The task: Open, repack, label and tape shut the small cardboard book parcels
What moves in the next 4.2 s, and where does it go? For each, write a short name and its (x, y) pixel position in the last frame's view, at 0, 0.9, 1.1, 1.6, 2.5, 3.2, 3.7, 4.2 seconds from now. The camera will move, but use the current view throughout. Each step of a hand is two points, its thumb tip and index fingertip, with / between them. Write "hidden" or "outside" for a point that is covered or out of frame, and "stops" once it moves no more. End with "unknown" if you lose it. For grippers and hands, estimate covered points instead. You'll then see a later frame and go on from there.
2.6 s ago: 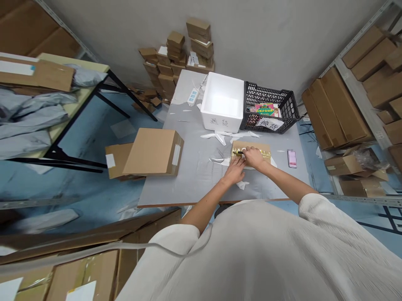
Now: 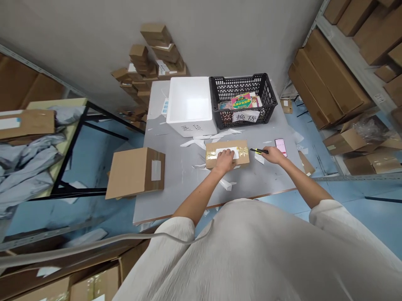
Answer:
left hand: (235, 163)/(234, 155) (234, 168)/(235, 156) (233, 168)/(235, 156) (233, 168)/(234, 156) (236, 158)/(235, 149) (236, 154)/(236, 144) stops
right hand: (263, 153)/(262, 153) (258, 153)/(258, 153) (259, 151)/(256, 151) (257, 157)/(262, 157) (260, 153)/(263, 156) (258, 158)/(254, 152) (257, 157)/(254, 151) (259, 150)/(259, 146)

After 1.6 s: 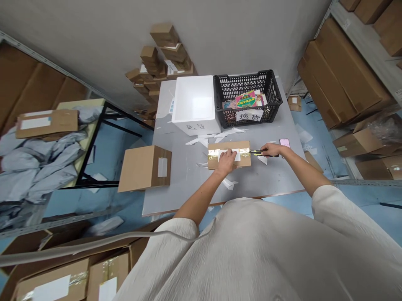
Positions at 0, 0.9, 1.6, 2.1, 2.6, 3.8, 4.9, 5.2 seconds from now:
small taped cardboard parcel: (229, 155) (230, 154) (230, 153) (230, 154) (231, 155) (237, 151) (234, 150) (234, 150)
black and yellow utility knife: (259, 152) (264, 151) (259, 154) (259, 154) (263, 147) (248, 154) (252, 139) (255, 145)
left hand: (235, 167)/(236, 156) (238, 157)/(237, 148) (238, 154)/(239, 143) (238, 152)/(238, 141) (238, 154)/(237, 144) (227, 156)/(229, 150) (241, 170)/(243, 151) (233, 166)/(240, 150)
right hand: (259, 158)/(264, 158) (262, 154)/(266, 157) (260, 158)/(257, 152) (259, 157)/(257, 151) (262, 150)/(262, 146) (248, 159)/(249, 155) (251, 142)/(252, 141) (254, 148)/(256, 146)

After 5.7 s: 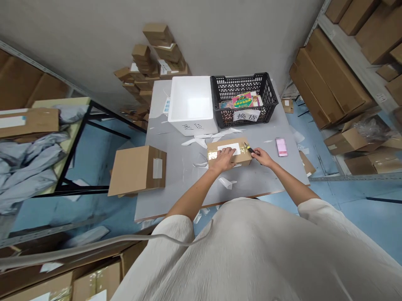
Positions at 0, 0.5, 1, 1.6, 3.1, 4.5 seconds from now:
black and yellow utility knife: (252, 150) (256, 147) (257, 147) (256, 147) (260, 157) (258, 153)
left hand: (235, 164)/(236, 150) (238, 163)/(240, 151) (238, 163)/(240, 151) (237, 164)/(241, 151) (238, 163)/(241, 151) (236, 153)/(234, 141)
right hand: (251, 154)/(252, 153) (256, 148)/(257, 150) (259, 148)/(257, 147) (259, 147)/(256, 148) (258, 159)/(258, 159) (258, 156)/(256, 151)

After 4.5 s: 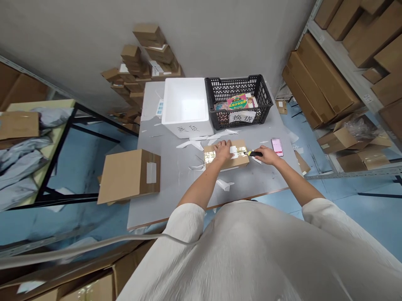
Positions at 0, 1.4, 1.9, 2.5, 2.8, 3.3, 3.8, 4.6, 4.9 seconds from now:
small taped cardboard parcel: (226, 155) (226, 157) (228, 156) (228, 155) (230, 157) (235, 165) (234, 161) (232, 162) (230, 152)
black and yellow utility knife: (254, 154) (258, 147) (251, 148) (246, 149) (251, 147) (254, 144) stops
left hand: (233, 155)/(230, 142) (232, 154)/(231, 144) (225, 160)/(219, 148) (220, 170)/(209, 153) (220, 170)/(214, 155) (219, 160)/(216, 152) (220, 166)/(213, 155) (214, 159)/(206, 154) (213, 161)/(211, 153)
right hand: (255, 157)/(253, 152) (258, 150)/(258, 145) (251, 151)/(251, 148) (245, 153)/(246, 149) (250, 150)/(250, 148) (253, 146)/(254, 146) unknown

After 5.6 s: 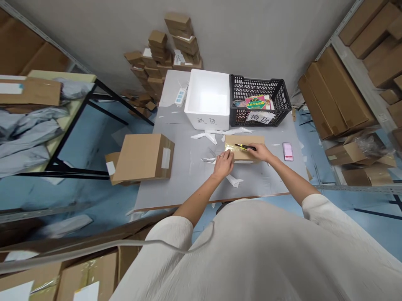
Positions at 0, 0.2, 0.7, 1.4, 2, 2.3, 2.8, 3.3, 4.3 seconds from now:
black and yellow utility knife: (247, 147) (240, 148) (238, 145) (239, 146) (250, 147) (252, 146) (262, 146) (271, 147) (275, 149)
left hand: (231, 163)/(234, 152) (231, 163)/(234, 151) (231, 164)/(235, 151) (231, 162)/(234, 151) (234, 158)/(234, 150) (234, 158)/(234, 150) (234, 158)/(233, 150) (233, 158)/(233, 150) (248, 162)/(249, 149)
right hand: (247, 149)/(246, 148) (242, 149)/(240, 148) (238, 147)/(237, 146) (241, 147)/(241, 147) (250, 148)/(252, 149) (253, 148)/(254, 149) (265, 148)/(264, 148) (274, 148)/(272, 149) (276, 151)/(276, 153)

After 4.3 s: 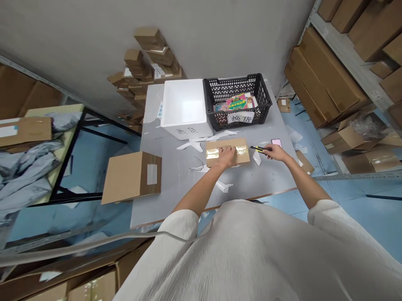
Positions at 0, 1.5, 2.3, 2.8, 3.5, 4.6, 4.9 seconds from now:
black and yellow utility knife: (261, 149) (254, 148) (253, 150) (257, 158) (260, 149) (257, 148) (259, 155)
left hand: (235, 165)/(235, 152) (235, 168)/(236, 155) (235, 168)/(236, 156) (236, 167)/(236, 155) (245, 166)/(245, 152) stops
right hand: (261, 151)/(263, 153) (259, 146)/(256, 149) (259, 150)/(257, 151) (256, 160)/(259, 161) (261, 152)/(261, 153) (260, 149)/(259, 150) (258, 158)/(261, 159)

